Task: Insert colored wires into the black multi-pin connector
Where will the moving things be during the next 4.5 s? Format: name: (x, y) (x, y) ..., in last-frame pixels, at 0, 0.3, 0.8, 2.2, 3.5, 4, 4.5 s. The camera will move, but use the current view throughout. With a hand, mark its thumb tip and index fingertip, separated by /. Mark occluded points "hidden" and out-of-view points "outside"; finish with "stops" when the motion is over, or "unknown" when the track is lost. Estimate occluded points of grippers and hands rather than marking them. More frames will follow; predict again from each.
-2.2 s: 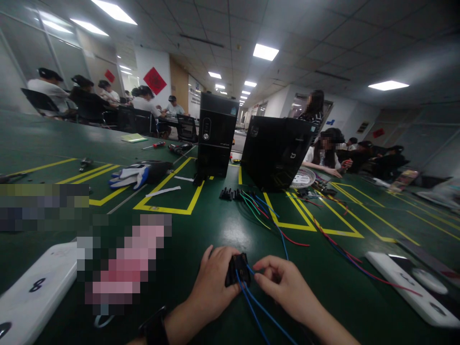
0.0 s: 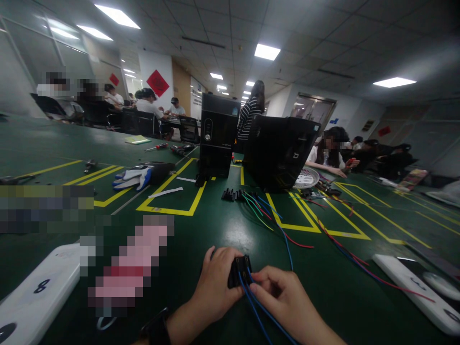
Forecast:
blue wire: (272, 319) (272, 319) (269, 317) (250, 302) stops
right hand: (253, 284)/(251, 285) (256, 280)/(252, 280) (250, 279)/(246, 283) (238, 187)/(240, 187) (233, 191)/(235, 190) unknown

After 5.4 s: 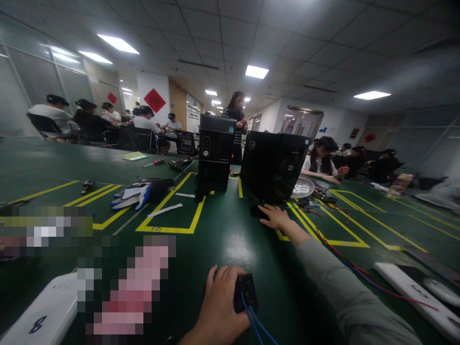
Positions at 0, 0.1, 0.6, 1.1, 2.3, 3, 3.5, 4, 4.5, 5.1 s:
blue wire: (264, 329) (266, 329) (279, 331) (269, 316) (271, 316) (265, 301) (262, 306) (266, 297) (262, 310) (262, 307)
left hand: (244, 307)/(249, 282) (244, 307)/(249, 282) (245, 303)/(249, 279) (245, 299)/(249, 277) (245, 298)/(248, 276) (247, 297)/(247, 275) stops
right hand: (263, 219)/(262, 210) (263, 219)/(262, 210) (258, 259)/(261, 268) (260, 323)/(252, 304) (260, 315)/(253, 320) (269, 306)/(257, 306) (259, 308)/(255, 314) (267, 301)/(261, 305) (263, 314)/(259, 325) (261, 305)/(255, 311)

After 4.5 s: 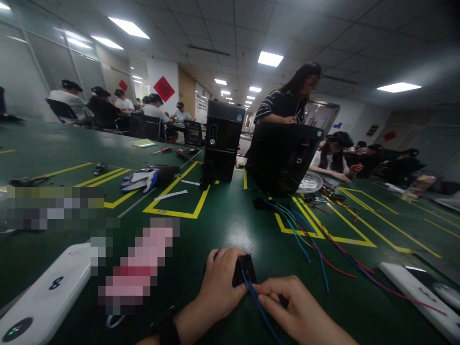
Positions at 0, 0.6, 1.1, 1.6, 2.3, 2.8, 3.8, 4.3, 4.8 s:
blue wire: (260, 294) (260, 291) (264, 283) (261, 291) (264, 283) (259, 290) (259, 292) (259, 281) (256, 287)
right hand: (260, 297)/(257, 307) (260, 289)/(253, 294) (268, 287)/(262, 293) (259, 292)/(254, 299) (267, 284)/(262, 291) (262, 297)/(252, 303) (263, 298)/(255, 306) (267, 284)/(255, 284) (267, 294)/(256, 298)

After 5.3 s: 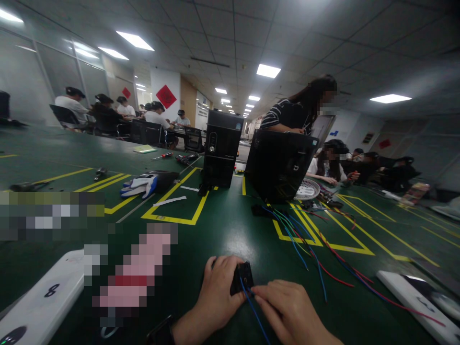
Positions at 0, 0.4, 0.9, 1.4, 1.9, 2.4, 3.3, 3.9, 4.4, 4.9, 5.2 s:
right hand: (261, 300)/(250, 300) (267, 298)/(255, 300) (261, 297)/(251, 297) (267, 293)/(257, 295) (263, 304)/(253, 304) (263, 295)/(253, 293) (268, 296)/(259, 299) (261, 305)/(251, 307) (262, 302)/(262, 317) (259, 303)/(260, 323) (268, 299)/(264, 315)

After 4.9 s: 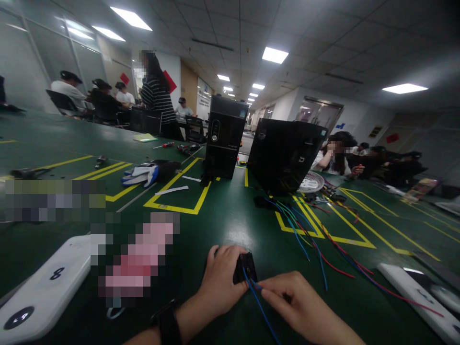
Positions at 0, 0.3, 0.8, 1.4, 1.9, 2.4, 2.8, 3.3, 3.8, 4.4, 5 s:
right hand: (262, 291)/(262, 310) (270, 288)/(267, 302) (266, 296)/(260, 300) (265, 290)/(255, 285) (269, 284)/(260, 279) (270, 288)/(262, 287) (267, 287)/(259, 282) (262, 299)/(252, 293) (268, 284)/(257, 285) (267, 297)/(261, 302) (265, 293)/(256, 291)

